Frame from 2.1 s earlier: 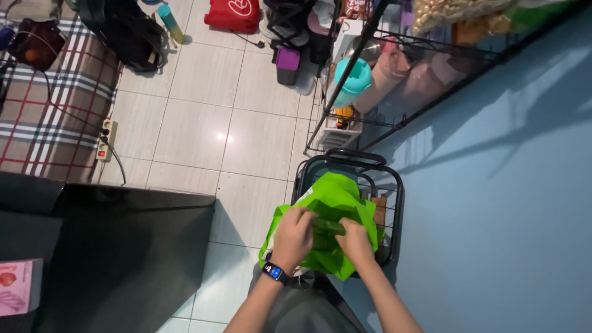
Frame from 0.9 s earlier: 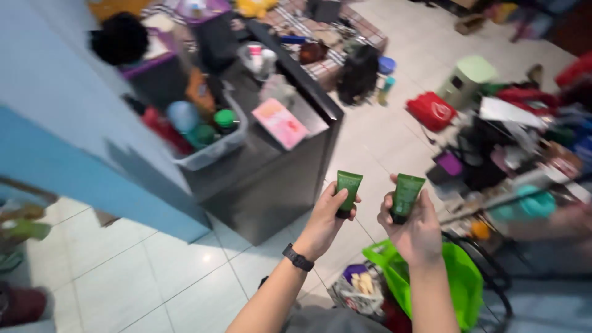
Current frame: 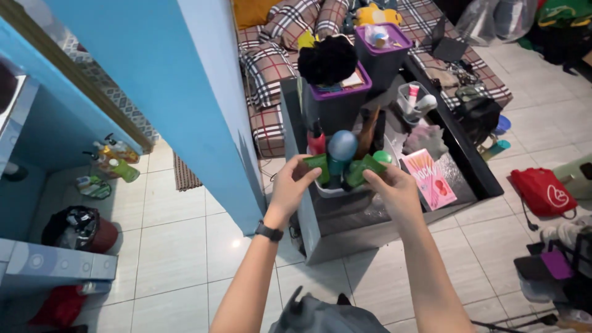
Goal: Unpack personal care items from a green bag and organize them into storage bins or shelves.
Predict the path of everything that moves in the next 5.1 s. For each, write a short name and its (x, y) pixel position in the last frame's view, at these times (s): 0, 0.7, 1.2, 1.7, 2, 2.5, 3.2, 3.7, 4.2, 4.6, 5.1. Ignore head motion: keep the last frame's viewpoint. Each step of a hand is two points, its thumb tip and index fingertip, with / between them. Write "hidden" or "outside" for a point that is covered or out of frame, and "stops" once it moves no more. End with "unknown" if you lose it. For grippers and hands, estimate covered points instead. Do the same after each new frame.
small dark green tube: (317, 169) (322, 176) (324, 179) (345, 171) stops
small dark green tube: (364, 171) (335, 175) (333, 181) (345, 178) (352, 177) stops
pale green pump bottle: hidden hidden hidden hidden hidden hidden hidden outside outside outside (524, 297)
left hand: (319, 171)/(315, 161) (321, 170)/(320, 167) (323, 168)/(321, 167) (341, 160)/(344, 157) (428, 195)/(435, 192) (530, 326)/(532, 328) outside outside outside outside (500, 318)/(505, 307)
right hand: (368, 174)/(367, 168) (337, 174)/(337, 169) (334, 179)/(331, 175) (399, 167)/(392, 161) (508, 223)/(496, 214) outside outside outside outside outside (528, 307)/(535, 276)

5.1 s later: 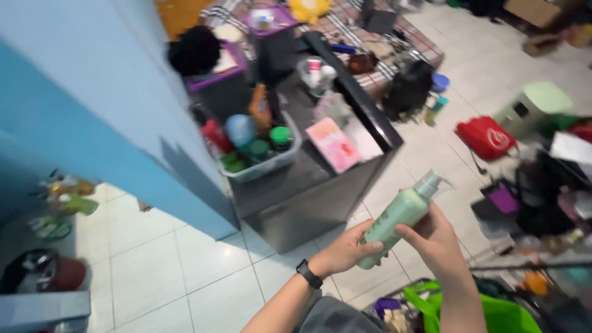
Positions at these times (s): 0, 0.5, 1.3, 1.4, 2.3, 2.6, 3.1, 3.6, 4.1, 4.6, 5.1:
small dark green tube: (231, 162) (231, 162) (231, 162) (231, 162) hidden hidden hidden hidden (201, 179) (205, 174) (185, 166)
pale green pump bottle: (398, 218) (307, 163) (285, 113) (284, 111) (305, 100) (312, 101) (302, 100) (241, 146) (260, 120) (258, 124) (238, 145)
left hand: (382, 244)/(391, 232) (268, 193)/(273, 182) (222, 130)/(201, 113) (221, 132)/(201, 114) (258, 167)/(254, 149) (252, 165)/(250, 148) (217, 142)/(214, 130) (216, 188)/(211, 180) (211, 182)/(215, 182) (231, 175)/(227, 170) (188, 178)/(188, 173)
right hand: (398, 226)/(403, 196) (292, 174)/(296, 145) (265, 115)/(275, 91) (262, 111)/(273, 86) (279, 102)/(292, 79) (287, 105)/(300, 81) (273, 108)/(286, 80) (226, 159)/(218, 130) (233, 136)/(230, 102) (233, 139)/(229, 103) (222, 154)/(212, 123)

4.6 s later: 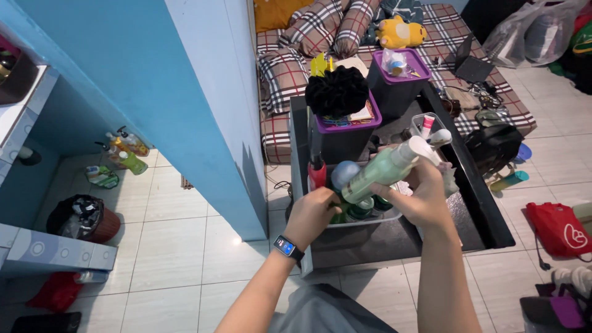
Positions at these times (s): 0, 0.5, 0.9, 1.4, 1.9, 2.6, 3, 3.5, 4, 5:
small dark green tube: (337, 214) (383, 188) stops
small dark green tube: hidden hidden hidden hidden (345, 213) (346, 205) (346, 206) (384, 195) stops
pale green pump bottle: (382, 172) (349, 181) (346, 186) (328, 191) (324, 189) (332, 188) (324, 179) (362, 163) stops
left hand: (337, 210)/(336, 204) (297, 196)/(299, 191) (310, 198)/(310, 192) (339, 200)/(323, 171) (334, 194)/(318, 167) (340, 198)/(326, 168) (333, 189)/(314, 164) (416, 233)/(415, 207) outside/(562, 323) outside
right hand: (372, 188)/(383, 153) (351, 195)/(351, 160) (347, 198)/(346, 170) (336, 208)/(338, 180) (348, 215)/(351, 210) (346, 202)/(353, 204) (347, 202)/(356, 197) (492, 250)/(484, 238) outside outside

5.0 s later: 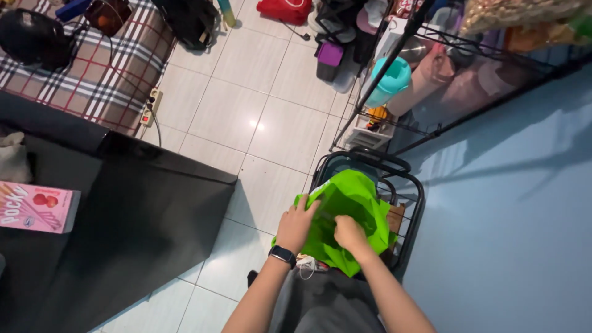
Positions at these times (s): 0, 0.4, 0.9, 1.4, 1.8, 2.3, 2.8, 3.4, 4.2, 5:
bright green tote bag: (344, 217) (346, 218) (341, 248) (321, 332) stops
lime bottle with purple cap: hidden hidden (348, 228) (207, 281) outside outside outside outside outside outside
left hand: (303, 221)/(316, 200) (309, 217)/(325, 189) (291, 228)/(307, 202) outside/(169, 329) outside outside outside outside outside outside
right hand: (337, 227)/(336, 222) (336, 225)/(335, 211) (350, 230)/(350, 221) (207, 276)/(204, 259) outside outside outside outside outside outside

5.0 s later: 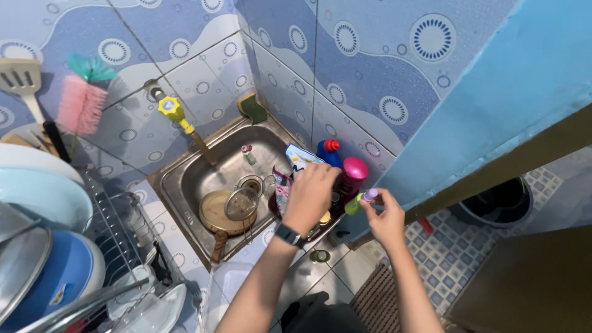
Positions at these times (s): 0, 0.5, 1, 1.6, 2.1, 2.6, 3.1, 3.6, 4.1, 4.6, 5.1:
lime bottle with purple cap: (360, 201) (360, 200) (343, 188) (342, 194) (341, 199) hidden hidden hidden hidden hidden hidden
left hand: (331, 185)/(339, 173) (328, 182)/(338, 170) (322, 185)/(325, 187) (323, 189)/(327, 190) (329, 194)/(331, 187) (375, 194)/(387, 188) (506, 326)/(528, 318) outside unknown
right hand: (363, 201)/(369, 193) (363, 202)/(371, 194) (342, 192)/(350, 182) (340, 199)/(344, 195) (356, 202)/(362, 190) (507, 268)/(493, 242) outside unknown

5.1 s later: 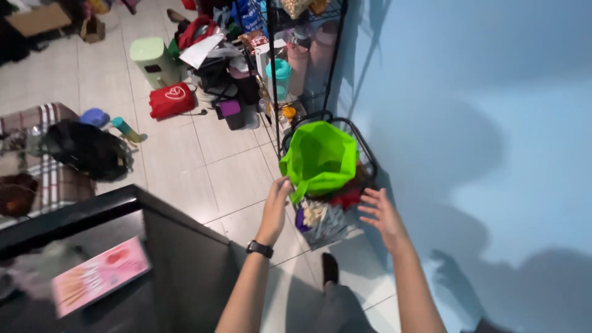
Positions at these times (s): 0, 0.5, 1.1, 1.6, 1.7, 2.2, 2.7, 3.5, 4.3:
bright green tote bag: (320, 159) (319, 169) (326, 116) (331, 118) (334, 131) (321, 129) (316, 123) (323, 172) (328, 164)
left hand: (285, 186)/(290, 180) (309, 148)/(296, 132) (278, 109)/(276, 116) (266, 103)/(284, 113) (280, 115)/(298, 120) (264, 128)/(263, 125) (250, 118)/(249, 115) (284, 193)/(285, 194) (288, 195)/(286, 194)
right hand: (384, 192)/(367, 191) (339, 189)/(344, 190) (367, 100)/(367, 88) (346, 78)/(342, 84) (353, 86)/(347, 91) (377, 115)/(375, 106) (381, 104)/(374, 93) (369, 165)/(377, 173) (376, 168)/(379, 162)

